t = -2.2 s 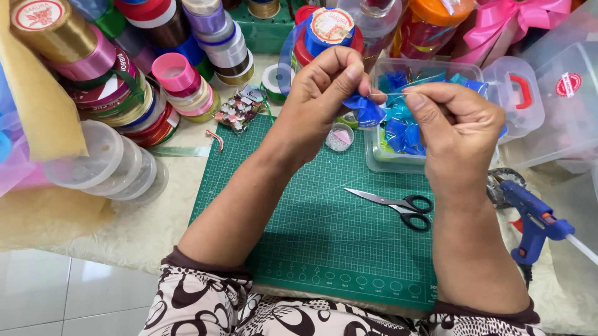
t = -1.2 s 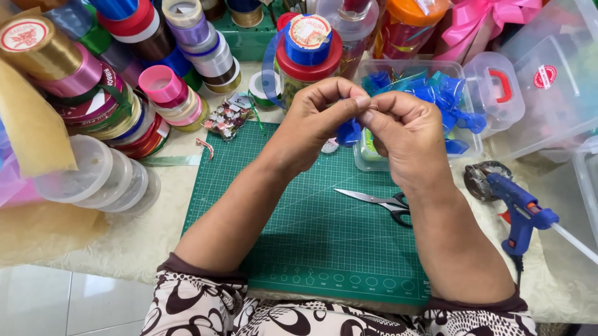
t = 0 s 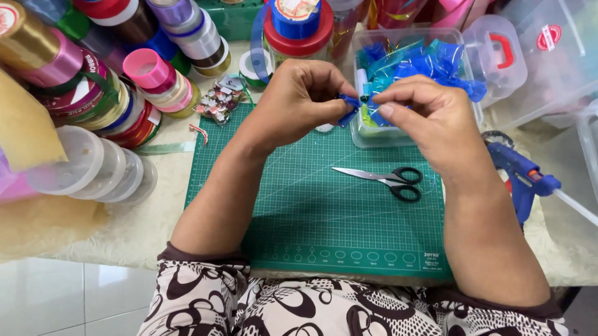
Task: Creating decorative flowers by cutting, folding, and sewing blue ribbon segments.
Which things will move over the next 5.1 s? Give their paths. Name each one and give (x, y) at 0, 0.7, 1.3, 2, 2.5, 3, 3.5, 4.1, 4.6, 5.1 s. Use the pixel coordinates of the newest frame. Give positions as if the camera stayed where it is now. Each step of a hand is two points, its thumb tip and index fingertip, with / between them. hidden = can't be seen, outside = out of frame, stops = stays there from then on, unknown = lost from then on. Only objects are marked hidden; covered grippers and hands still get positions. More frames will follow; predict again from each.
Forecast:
blue ribbon flower: (348, 108) (332, 113) (338, 110) (343, 119) (342, 121) (340, 125) (340, 125) (341, 107) (336, 74) (346, 65)
black-handled scissors: (385, 179) (395, 182) (370, 191) (371, 183) (372, 187) (368, 194) (368, 193) (365, 187) stops
needle with white thread: (369, 101) hidden hidden (332, 164) (332, 164) (332, 164) (332, 164) hidden hidden hidden
left hand: (356, 105)/(356, 102) (338, 114)/(338, 108) (347, 111)/(347, 103) (351, 119)/(351, 114) (349, 125)/(351, 94) (346, 129)/(362, 92) (345, 129)/(364, 95) (350, 138)/(350, 65) (352, 93)/(340, 34) (347, 72)/(335, 26)
right hand: (381, 109)/(376, 100) (417, 199)/(422, 187) (389, 228)/(370, 242) (383, 219)/(367, 237) (381, 224)/(366, 229) (363, 220)/(375, 226) (362, 220)/(371, 226) (391, 209)/(392, 185) (353, 80)/(356, 78) (347, 88)/(371, 58)

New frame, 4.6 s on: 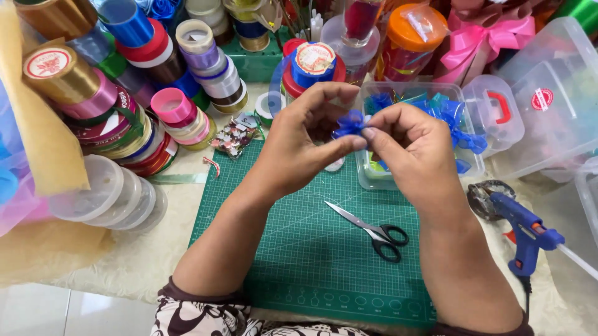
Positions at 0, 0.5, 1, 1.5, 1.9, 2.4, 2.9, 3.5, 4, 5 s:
blue ribbon flower: (350, 126) (367, 122) (365, 144) (371, 136) (368, 141) (372, 141) (379, 132) (370, 131) (374, 127) (406, 111)
left hand: (365, 144)/(356, 93) (361, 125)/(351, 84) (368, 147)/(359, 90) (367, 131)/(344, 75) (364, 127)/(337, 69) (368, 140)/(349, 74) (368, 125)/(348, 76) (368, 126)/(347, 79) (370, 130)/(354, 80) (314, 101)/(260, 39)
right hand: (365, 131)/(368, 130) (360, 139)/(383, 114) (367, 140)/(372, 115) (363, 145)/(382, 108) (374, 132)/(376, 142) (383, 123)/(382, 124) (389, 116)/(392, 114) (372, 121)/(375, 118) (380, 116)/(381, 106) (427, 98)/(424, 90)

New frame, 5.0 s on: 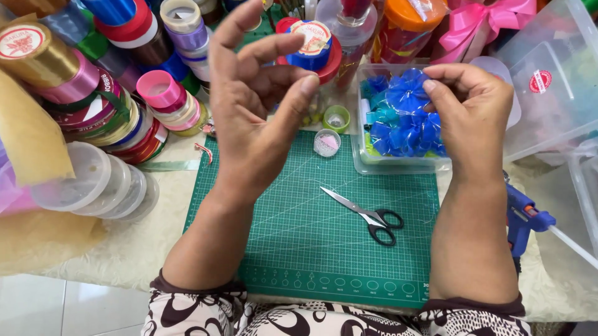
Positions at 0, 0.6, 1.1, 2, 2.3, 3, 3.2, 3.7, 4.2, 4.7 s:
blue ribbon flower: (410, 92) (424, 120) (424, 120) (424, 120) (424, 120) (424, 120) (424, 120) (424, 120) hidden hidden
black-handled scissors: (367, 216) (367, 216) (367, 216) (367, 216) (367, 216) (369, 215) (376, 221) (411, 215) stops
needle with white thread: (308, 179) (308, 179) (308, 179) (308, 179) (308, 179) (322, 185) (324, 183) (343, 158) (374, 91) (424, 118)
left hand: (314, 81)/(255, 12) (256, 56)/outside (265, 40)/(267, 39) (278, 89)/(260, 41) (306, 146)/(310, 138) (315, 184)/(318, 182) (316, 179)/(315, 180) (333, 162)/(331, 162) (329, 81)/(320, 84) (361, 136)/(360, 138)
right hand: (428, 80)/(425, 71) (428, 79)/(423, 62) (453, 76)/(458, 67) (454, 77)/(459, 72) (481, 86)/(482, 74) (369, 220)/(372, 212) (372, 225)/(380, 220) (342, 200)/(345, 155) (416, 99)/(415, 95) (481, 91)/(483, 97)

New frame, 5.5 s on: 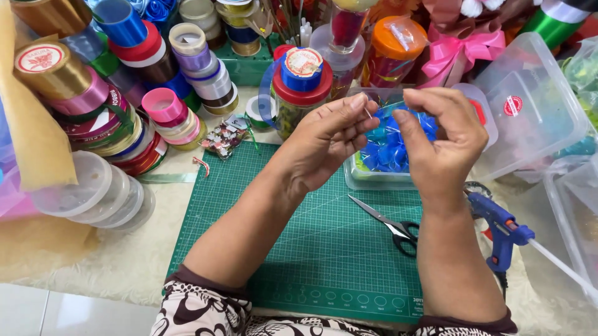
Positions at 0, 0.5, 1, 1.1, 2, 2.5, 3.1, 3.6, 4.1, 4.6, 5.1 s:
needle with white thread: (385, 106) (378, 119) (385, 116) (385, 117) (382, 123) (388, 115) (385, 118) (380, 119) (383, 113) (375, 118) (383, 117)
left hand: (361, 102)/(374, 105) (372, 106)/(383, 111) (381, 114)/(383, 123) (379, 117)/(380, 123) (375, 123)/(376, 124) (390, 122)/(389, 112) (379, 116)/(381, 118) (375, 114)/(374, 124) (372, 111)/(387, 124) (370, 114)/(371, 119) (378, 121)/(375, 123)
right hand: (393, 105)/(407, 92) (373, 120)/(384, 114) (394, 114)/(391, 119) (391, 117)/(390, 123) (386, 121)/(387, 126) (396, 110)/(397, 115) (391, 116)/(393, 118) (386, 121)/(385, 122) (392, 108)/(390, 114) (374, 116)/(374, 121) (385, 119)/(385, 124)

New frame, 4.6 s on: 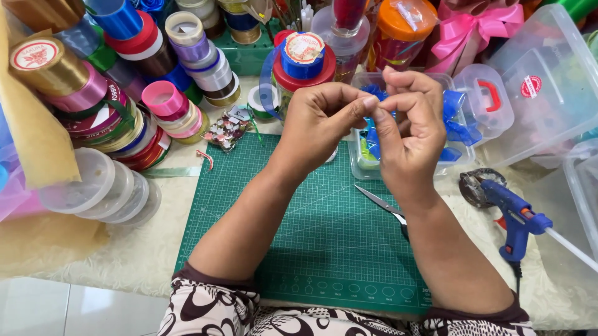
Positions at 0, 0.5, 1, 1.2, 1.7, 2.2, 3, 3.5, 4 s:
needle with white thread: (377, 105) (384, 105) (406, 122) (412, 124) (410, 118) (408, 118) (393, 109) (401, 105) (398, 92)
left hand: (373, 101)/(375, 107) (381, 109)/(378, 111) (398, 131)/(400, 127) (399, 135)/(402, 132) (401, 126)/(397, 124) (411, 140)/(407, 88) (378, 112)/(390, 114) (373, 103)/(378, 99) (298, 75)/(298, 81)
right hand: (377, 103)/(378, 109) (389, 106)/(389, 112) (415, 121)/(413, 122) (420, 127)/(436, 119) (420, 121)/(416, 115) (418, 115)/(415, 119) (398, 120)/(389, 115) (429, 103)/(421, 111) (467, 95)/(471, 101)

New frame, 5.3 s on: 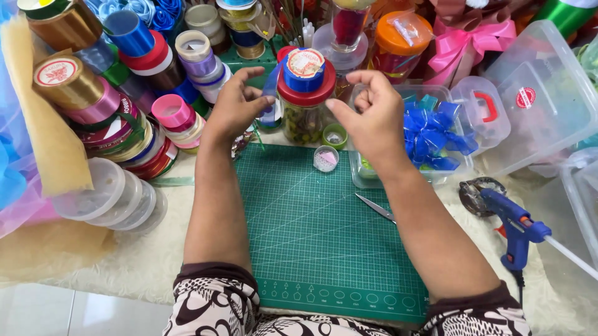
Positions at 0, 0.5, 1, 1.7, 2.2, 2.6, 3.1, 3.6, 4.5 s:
left hand: (272, 100)/(264, 71) (245, 86)/(234, 53) (259, 98)/(255, 46) (254, 102)/(252, 39) (309, 80)/(281, 27) (318, 77)/(331, 82) (361, 97)/(359, 96) (361, 93)/(354, 91) (365, 102)/(355, 95)
right hand: (333, 103)/(350, 79) (310, 82)/(324, 48) (290, 84)/(319, 50) (301, 86)/(314, 55) (356, 124)/(326, 106) (372, 124)/(376, 123) (405, 110)/(389, 111) (377, 127)/(377, 103) (376, 122)/(375, 108)

